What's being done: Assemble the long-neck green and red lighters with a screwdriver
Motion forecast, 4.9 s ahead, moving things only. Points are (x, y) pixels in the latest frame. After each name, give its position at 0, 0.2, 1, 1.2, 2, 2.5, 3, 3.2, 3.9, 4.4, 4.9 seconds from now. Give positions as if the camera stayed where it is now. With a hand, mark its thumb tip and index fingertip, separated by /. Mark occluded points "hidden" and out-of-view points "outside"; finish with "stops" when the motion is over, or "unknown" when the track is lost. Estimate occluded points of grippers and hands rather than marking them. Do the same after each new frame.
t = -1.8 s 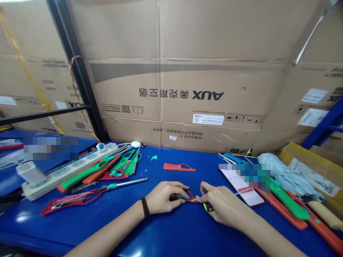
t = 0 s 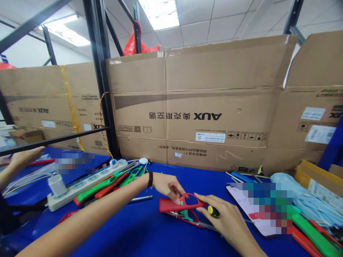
red long-neck lighter body: (188, 218) (188, 218) (188, 218) (188, 219) (186, 218) (185, 217) (183, 218) (182, 219) (178, 215) (180, 199) (187, 199)
red lighter cover half: (181, 203) (180, 203) (182, 204) (183, 211) (180, 212) (180, 211) (179, 213) (178, 214) (175, 212) (175, 206) (182, 207)
black and yellow screwdriver: (214, 212) (213, 214) (216, 214) (217, 218) (213, 223) (213, 223) (203, 232) (199, 229) (192, 220) (205, 195) (206, 185)
left hand: (185, 210)/(188, 205) (181, 210)/(187, 198) (172, 210)/(178, 197) (173, 219)/(179, 202) (169, 218)/(174, 203) (169, 217)/(173, 203) (166, 211)/(171, 202) (170, 217)/(172, 207) (177, 221)/(169, 213) (182, 184)/(181, 210) (188, 185)/(186, 209)
right hand: (201, 207)/(194, 194) (200, 209)/(196, 208) (203, 212)/(201, 207) (205, 222)/(204, 221) (204, 225)/(204, 227) (204, 223)/(205, 228) (196, 227)/(190, 212) (192, 225)/(187, 213) (184, 215)/(182, 208) (188, 188)/(195, 202) (189, 176)/(198, 196)

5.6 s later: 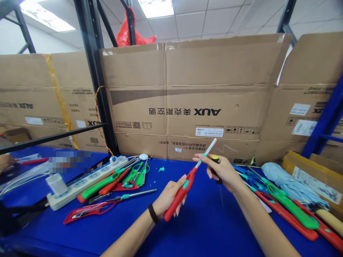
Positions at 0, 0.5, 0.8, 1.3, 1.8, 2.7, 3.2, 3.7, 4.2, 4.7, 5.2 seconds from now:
red long-neck lighter body: (186, 185) (179, 184) (181, 186) (177, 185) (177, 187) (179, 183) (190, 173) (185, 190) (181, 193) stops
red lighter cover half: (180, 195) (172, 196) (175, 199) (171, 197) (171, 201) (176, 190) (185, 177) (179, 193) (175, 196) (175, 195) (177, 191)
black and yellow screwdriver: (217, 170) (204, 170) (200, 173) (200, 173) (195, 175) (199, 176) (209, 170) (199, 183) (195, 185) (191, 190) (192, 191)
left hand: (185, 174)/(183, 202) (178, 178)/(175, 202) (178, 177)/(181, 203) (178, 179)/(175, 201) (177, 181)/(176, 204) (180, 175)/(179, 192) (183, 195)/(179, 183) (158, 191)/(161, 176) (159, 183)/(154, 182) (161, 178)/(158, 180) (166, 184)/(164, 186)
right hand: (198, 156)/(194, 158) (188, 165)/(186, 167) (186, 169)/(192, 168) (187, 164)/(181, 166) (185, 163)/(178, 168) (183, 170)/(183, 178) (197, 162)/(198, 171) (193, 181)/(195, 192) (187, 180)/(192, 193) (182, 200)/(182, 187) (183, 200)/(184, 190)

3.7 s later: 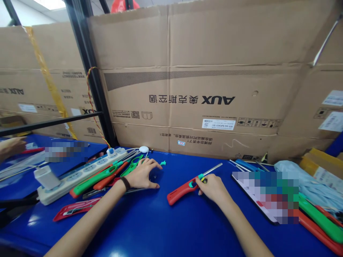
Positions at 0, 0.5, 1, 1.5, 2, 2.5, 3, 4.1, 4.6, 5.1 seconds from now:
red long-neck lighter body: (188, 188) (183, 191) (182, 191) (184, 190) (183, 190) (184, 190) (185, 189) (194, 198) (189, 202) (190, 200)
red lighter cover half: (182, 191) (177, 194) (177, 193) (179, 188) (179, 188) (179, 188) (180, 188) (187, 195) (185, 200) (185, 198)
black and yellow screwdriver: (204, 181) (199, 184) (195, 189) (196, 190) (196, 190) (196, 189) (197, 189) (207, 166) (175, 171) (173, 171)
left hand: (158, 188)/(162, 172) (160, 179)/(154, 177) (161, 174)/(158, 176) (167, 181)/(165, 183) (168, 181)/(166, 183) (168, 182)/(166, 184) (167, 183)/(165, 187) (175, 200)/(179, 183) (175, 205)/(176, 193) (176, 206)/(178, 192)
right hand: (197, 179)/(200, 191) (191, 178)/(195, 191) (185, 199)/(184, 185) (185, 199)/(187, 187) (185, 199)/(186, 187) (184, 200)/(186, 186) (186, 199)/(188, 187) (190, 159)/(199, 173) (173, 142)/(180, 160) (170, 143)/(179, 161)

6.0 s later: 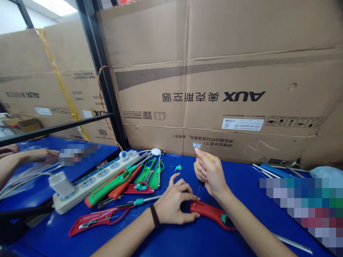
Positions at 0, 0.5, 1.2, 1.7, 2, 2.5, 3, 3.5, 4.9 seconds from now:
black and yellow screwdriver: (202, 181) (200, 182) (201, 174) (194, 179) (196, 181) (199, 192) (199, 190) (202, 189) (207, 192)
right hand: (196, 148)/(206, 168) (194, 150)/(203, 170) (193, 164)/(193, 168) (195, 162)/(186, 169) (192, 167)/(187, 167) (185, 177)/(188, 182) (189, 180)/(184, 173) (187, 177)/(194, 180) (214, 201)/(200, 193)

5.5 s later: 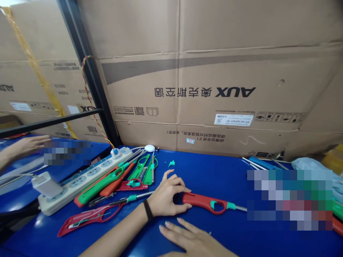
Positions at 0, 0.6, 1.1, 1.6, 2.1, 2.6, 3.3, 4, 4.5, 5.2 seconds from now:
red long-neck lighter body: (210, 204) (208, 203) (206, 202) (207, 202) (207, 202) (206, 203) (206, 203) (200, 201) stops
red lighter cover half: (204, 202) (203, 201) (201, 200) (201, 200) (201, 200) (201, 201) (201, 200) (197, 199) stops
black and yellow screwdriver: (196, 167) (195, 151) (188, 166) (187, 165) (187, 166) (187, 167) (190, 174) (187, 175) stops
right hand: outside (190, 148)/(186, 144) (188, 150)/(181, 156) (188, 150)/(181, 157) (188, 153)/(181, 158) (188, 154)/(181, 159) (186, 163)/(188, 163) (182, 166)/(184, 165) (184, 161)/(180, 163) (189, 159)/(179, 166)

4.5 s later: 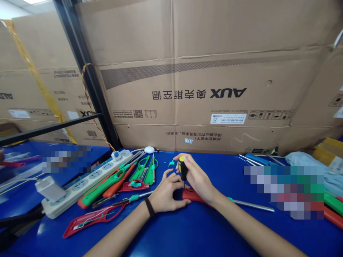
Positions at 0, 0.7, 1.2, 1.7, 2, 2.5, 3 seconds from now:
red long-neck lighter body: (199, 198) (200, 197) (200, 198) (200, 197) (205, 197) (124, 179) hidden
red lighter cover half: (197, 196) (197, 195) (197, 196) (197, 195) (200, 196) (116, 185) hidden
black and yellow screwdriver: (183, 169) (185, 170) (181, 172) (188, 175) (219, 166) (260, 190) (256, 194)
left hand: (190, 203)/(191, 190) (190, 203)/(190, 191) (190, 203)/(190, 190) (190, 203)/(189, 190) (189, 205)/(188, 192) (101, 199)/(100, 189) (110, 189)/(107, 187)
right hand: (182, 158)/(179, 161) (186, 157)/(178, 164) (177, 162)/(178, 162) (185, 170)/(188, 170) (214, 154)/(234, 159) (257, 172)/(272, 180) (252, 176)/(263, 182)

